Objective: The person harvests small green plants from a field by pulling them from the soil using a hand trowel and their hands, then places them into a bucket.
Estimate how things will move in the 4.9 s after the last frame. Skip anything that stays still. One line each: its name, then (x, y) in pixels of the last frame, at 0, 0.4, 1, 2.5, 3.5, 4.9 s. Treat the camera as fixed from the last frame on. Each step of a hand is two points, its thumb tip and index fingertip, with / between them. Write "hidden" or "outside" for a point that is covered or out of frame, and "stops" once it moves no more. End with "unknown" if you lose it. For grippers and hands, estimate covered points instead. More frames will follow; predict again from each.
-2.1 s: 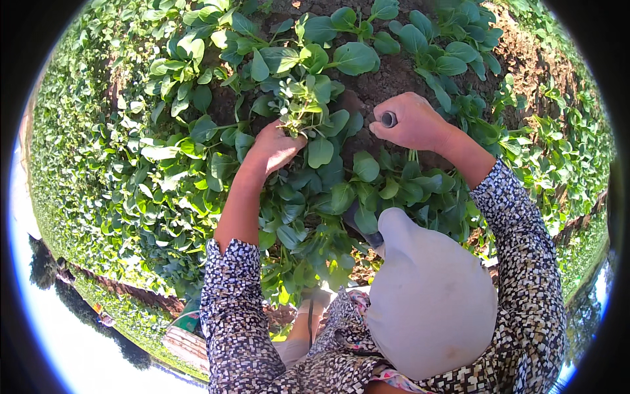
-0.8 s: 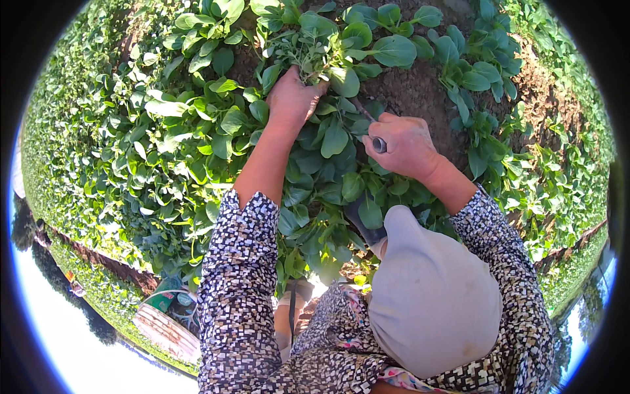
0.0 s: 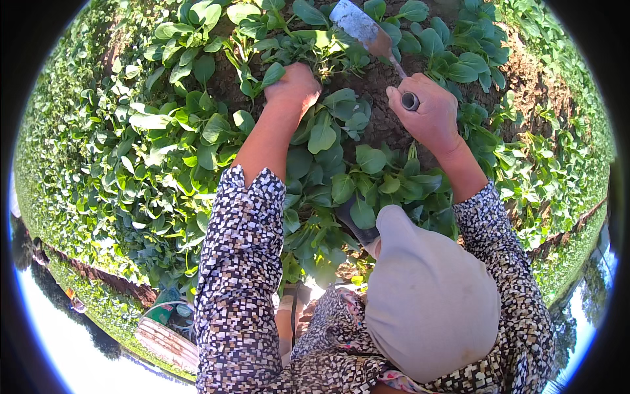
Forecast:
metal hand trowel: (382, 49) (386, 57) (379, 53) (366, 95) outside outside
bunch of small green plants: (315, 54) (221, 77) (283, 37) (294, 243) (263, 372) hidden
left hand: (320, 83)/(297, 78) (223, 66)/(234, 60) (299, 66)/(298, 60) (311, 252)/(311, 242) (299, 366)/(282, 366) (219, 353)/(208, 343)
right hand: (391, 95)/(404, 102) (397, 98)/(408, 104) (399, 97)/(410, 105) (395, 129)/(409, 150) outside outside

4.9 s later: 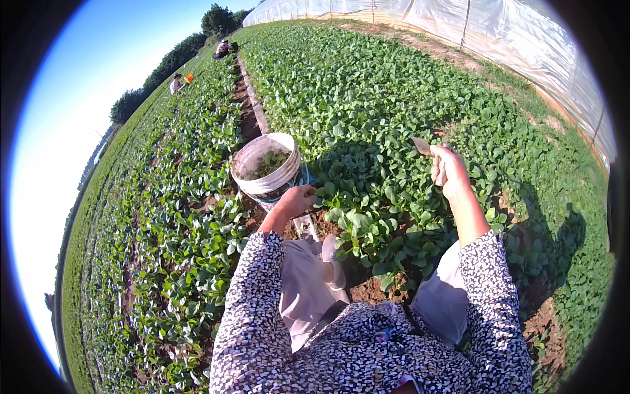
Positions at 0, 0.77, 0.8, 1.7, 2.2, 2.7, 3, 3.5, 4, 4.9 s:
metal hand trowel: (431, 153) (439, 162) (439, 162) (487, 155) (485, 149) (481, 149) stops
left hand: (317, 198)/(315, 193) (306, 188)/(305, 181) (307, 187)/(305, 181) (292, 181)/(296, 181) (288, 189)/(294, 180) (287, 186)/(284, 175) (287, 186)/(283, 176) (293, 188)/(289, 180) stops
right hand: (434, 144)/(436, 152) (439, 142)/(442, 152) (441, 142)/(444, 151) (490, 135)/(493, 136) (486, 136)/(489, 137) (482, 137)/(484, 137) (481, 137)/(483, 137) stops

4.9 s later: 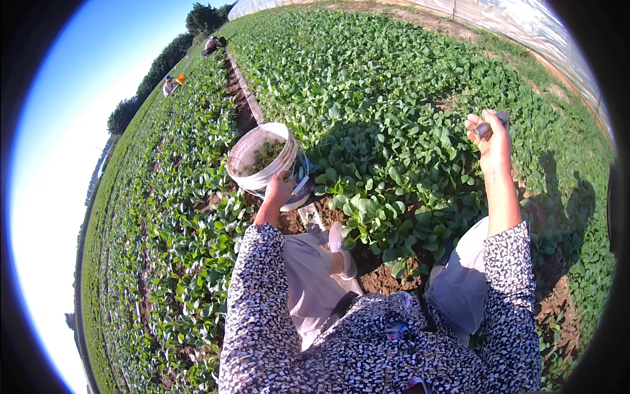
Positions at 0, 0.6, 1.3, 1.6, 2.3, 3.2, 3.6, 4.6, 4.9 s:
metal hand trowel: (487, 125) hidden hidden hidden (471, 129) (455, 156) (382, 156) (384, 125) (396, 146)
left hand: (294, 180)/(290, 172) (294, 174)/(293, 165) (331, 187)/(333, 181) (361, 211)/(361, 203) (352, 204)/(349, 194) (392, 293)/(391, 290) (370, 272)/(371, 270) (393, 319)/(391, 324) (359, 251)/(355, 251)
right hand: (487, 111)/(489, 112) (494, 107)/(493, 109) (486, 103)/(487, 110) (472, 114)/(472, 126) (470, 99)/(452, 100) (441, 148)/(440, 141) (380, 152)/(377, 147) (394, 151)/(393, 136) (411, 160)/(411, 158)

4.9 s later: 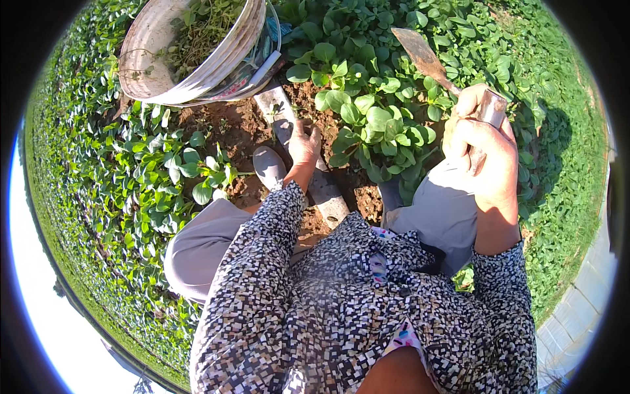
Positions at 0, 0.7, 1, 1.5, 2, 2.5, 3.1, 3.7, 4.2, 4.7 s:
metal hand trowel: (448, 84) (472, 74) (472, 76) (480, 84) (479, 96) (495, 91) (493, 94) (355, 12) outside outside
small green sprig: (277, 110) (336, 46) (206, 5) hidden hidden hidden hidden hidden hidden hidden
left hand: (318, 132)/(313, 130) (316, 65)/(313, 61) (202, 23)/(180, 11) (231, 33)/(218, 19) (252, 32)/(241, 19) (244, 57)/(238, 46) (346, 187)/(346, 179) (297, 172)/(297, 170) (321, 145)/(325, 145) (315, 103)/(320, 103)
right hand: (465, 123)/(463, 114) (461, 85)/(463, 78) (454, 71)/(458, 71) (479, 78)/(478, 71) (489, 96)/(482, 80) (500, 96)/(498, 81) (485, 108)/(485, 88) (396, 26)/(395, 15) outside outside

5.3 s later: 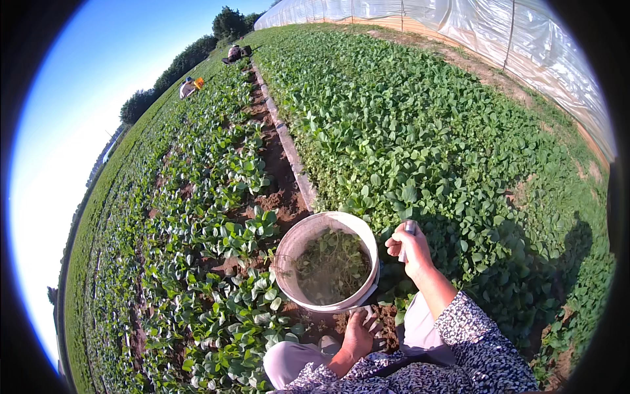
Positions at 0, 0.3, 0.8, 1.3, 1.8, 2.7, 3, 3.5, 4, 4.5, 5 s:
metal hand trowel: (407, 232) (411, 234) (416, 233) (415, 234) (410, 236) (491, 287) (463, 333) (457, 314) (456, 316) stops
white plastic bucket with green label: (327, 262) (327, 262) (327, 262) (324, 265) (314, 246) (318, 217) stops
left hand: (359, 311)/(365, 310) (344, 295)/(359, 294) (341, 294)/(349, 295) (334, 304)/(342, 302) (311, 283)/(317, 281) (349, 260)/(350, 256) (416, 272)/(422, 271) (402, 310)/(409, 302) (430, 314)/(432, 301) (427, 327)/(431, 312) (429, 321)/(431, 312)
right hand: (396, 233)/(399, 232) (399, 235)/(401, 233) (404, 238)/(407, 237) (404, 237)/(406, 235) (400, 233)/(403, 234) (491, 301)/(492, 308) (461, 350)/(464, 357) (451, 329)/(454, 333) (450, 332)/(454, 336) (452, 323)/(454, 332) (447, 321)/(451, 328)

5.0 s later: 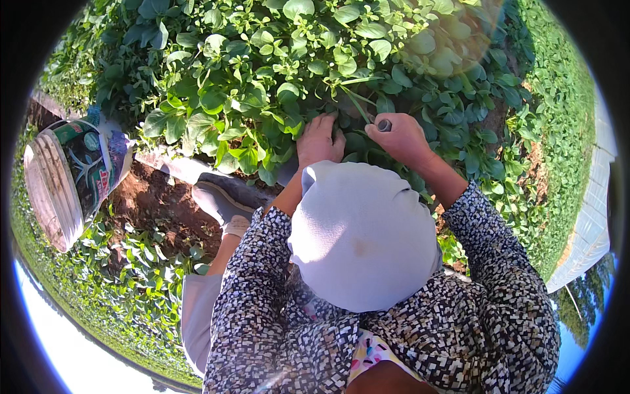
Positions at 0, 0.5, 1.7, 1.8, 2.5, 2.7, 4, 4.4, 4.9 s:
metal hand trowel: (372, 116) (371, 125) (366, 111) (365, 108) (356, 111) (355, 111) (340, 99) (339, 93) (328, 96)
left hand: (338, 131)/(331, 115) (313, 103)/(296, 98) (300, 99)/(304, 80) (297, 98)/(301, 80) (304, 98)/(293, 81) (296, 111)/(299, 87) (307, 83)/(305, 80) (327, 60)/(320, 57) (295, 53)/(289, 56)
right hand: (368, 128)/(380, 134) (367, 135)/(376, 138) (367, 134)/(375, 139) (366, 133)/(374, 138) (358, 136)/(362, 136) (359, 128)/(363, 128) (345, 113)/(355, 119) (340, 107)/(351, 113) (329, 112)/(335, 113)

